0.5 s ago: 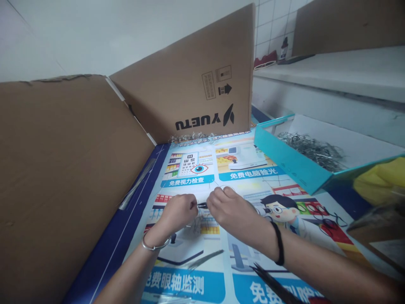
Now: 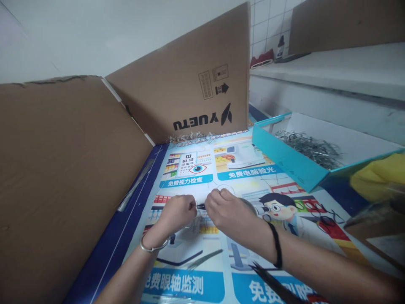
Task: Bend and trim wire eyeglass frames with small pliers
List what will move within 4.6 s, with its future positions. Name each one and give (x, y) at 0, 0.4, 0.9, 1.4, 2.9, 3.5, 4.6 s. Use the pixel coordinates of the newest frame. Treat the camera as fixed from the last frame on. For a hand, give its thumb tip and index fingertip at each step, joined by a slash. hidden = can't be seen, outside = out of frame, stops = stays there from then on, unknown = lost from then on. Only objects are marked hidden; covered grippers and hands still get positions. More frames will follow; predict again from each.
small yellow-handled pliers: (202, 206) (203, 206) (204, 206) (205, 205) (207, 192) (205, 197) (205, 198)
thin wire eyeglass frame: (194, 219) (194, 219) (195, 218) (196, 218) (192, 206) (194, 211) (194, 208)
left hand: (190, 207)/(194, 210) (190, 207)/(193, 211) (190, 207)/(192, 211) (190, 207)/(193, 211) (187, 196)/(190, 198) (189, 199)/(192, 201) (191, 199)/(192, 203)
right hand: (214, 209)/(213, 207) (215, 207)/(215, 208) (217, 208)/(216, 209) (216, 207)/(217, 208) (218, 193)/(212, 187) (218, 198)/(211, 194) (217, 200)/(213, 197)

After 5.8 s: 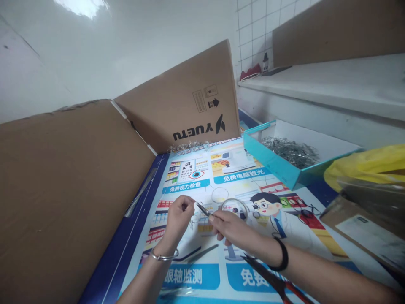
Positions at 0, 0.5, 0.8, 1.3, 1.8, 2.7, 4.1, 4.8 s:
small yellow-handled pliers: (209, 215) (208, 214) (206, 220) (209, 216) (208, 216) (215, 207) stops
thin wire eyeglass frame: (193, 215) (192, 214) (195, 212) (197, 212) (196, 214) (207, 217) stops
left hand: (192, 206)/(191, 210) (190, 206)/(189, 211) (192, 207)/(192, 212) (196, 207)/(197, 211) (194, 209)/(196, 210) (203, 211)/(199, 216) (203, 211)/(202, 214) (203, 215)/(204, 216)
right hand: (207, 217)/(213, 229) (210, 219)/(214, 230) (209, 223)/(215, 234) (211, 220)/(216, 232) (209, 219)/(213, 231) (214, 213)/(211, 214) (215, 217)/(212, 217) (215, 214)/(213, 213)

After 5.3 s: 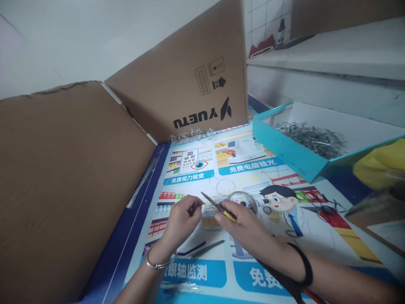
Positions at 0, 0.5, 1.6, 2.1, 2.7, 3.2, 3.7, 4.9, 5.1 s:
small yellow-handled pliers: (219, 208) (213, 214) (219, 210) (219, 200) (216, 202) (223, 172) hidden (211, 173) (211, 173)
thin wire eyeglass frame: (207, 211) (204, 206) (211, 218) (211, 216) (208, 214) (204, 205) (212, 207) (210, 190) (211, 190)
left hand: (198, 208)/(203, 207) (196, 203)/(198, 202) (209, 206)/(207, 210) (208, 208)/(209, 211) (201, 205)/(204, 208) (197, 200)/(198, 202) (204, 193)/(204, 197) (204, 183)/(204, 186) (206, 184)/(206, 187)
right hand: (218, 212)/(223, 220) (217, 214)/(223, 230) (221, 213)/(217, 207) (218, 208)/(218, 204) (215, 209)/(215, 206) (223, 175)/(226, 171) (213, 194)/(210, 179) (215, 180)/(213, 183) (215, 182)/(213, 182)

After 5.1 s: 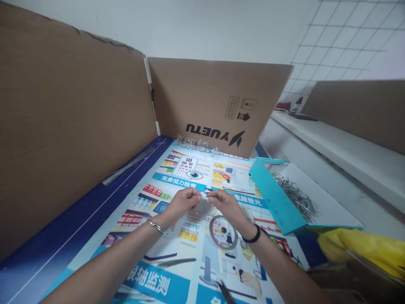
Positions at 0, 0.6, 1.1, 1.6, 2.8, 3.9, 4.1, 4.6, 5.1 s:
small yellow-handled pliers: (212, 191) (212, 191) (212, 191) (212, 191) (215, 192) (219, 188) (211, 192) (200, 203) (201, 202)
thin wire eyeglass frame: (203, 204) (202, 205) (204, 203) (201, 205) (198, 203) (190, 202) (189, 202) (188, 205) (187, 205)
left hand: (202, 197)/(200, 199) (199, 199)/(199, 201) (195, 199)/(201, 197) (193, 202)/(195, 207) (184, 200)/(193, 198) (182, 198)/(192, 195) (182, 198)/(190, 195) stops
right hand: (210, 198)/(207, 197) (208, 200)/(206, 199) (210, 199)/(208, 195) (208, 201)/(206, 198) (218, 194)/(215, 194) (221, 191)/(222, 192) (214, 195)/(212, 199) (205, 205)/(205, 212) (206, 205)/(207, 213)

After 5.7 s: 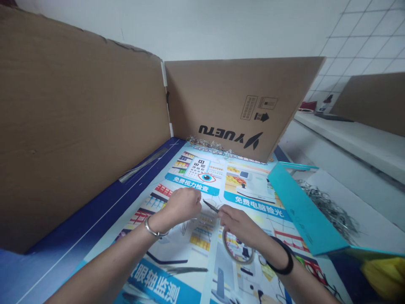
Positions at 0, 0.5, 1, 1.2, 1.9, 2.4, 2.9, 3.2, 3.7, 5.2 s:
thin wire eyeglass frame: (199, 211) (199, 212) (199, 213) (199, 213) (204, 211) (206, 210) (205, 203) (206, 202) (205, 204) (199, 211)
left hand: (193, 203)/(196, 207) (195, 204)/(196, 208) (195, 202)/(197, 204) (195, 202)/(197, 205) (198, 204)/(199, 207) (201, 204)/(202, 207) (196, 198)/(199, 201) (196, 197)/(199, 201) (199, 197)/(200, 203) (200, 197)/(200, 200)

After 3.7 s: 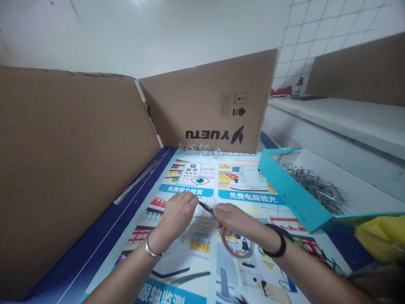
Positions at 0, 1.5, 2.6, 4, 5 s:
small yellow-handled pliers: (211, 210) (214, 209) hidden hidden (230, 193)
thin wire eyeglass frame: (197, 208) (193, 216) (205, 216) (208, 209) (202, 212)
left hand: (191, 202)/(193, 207) (192, 201)/(192, 205) (198, 206)/(199, 210) stops
right hand: (211, 212)/(214, 221) (218, 211)/(219, 221) (206, 213)/(210, 216) (220, 195)/(216, 201) (237, 203)/(235, 199)

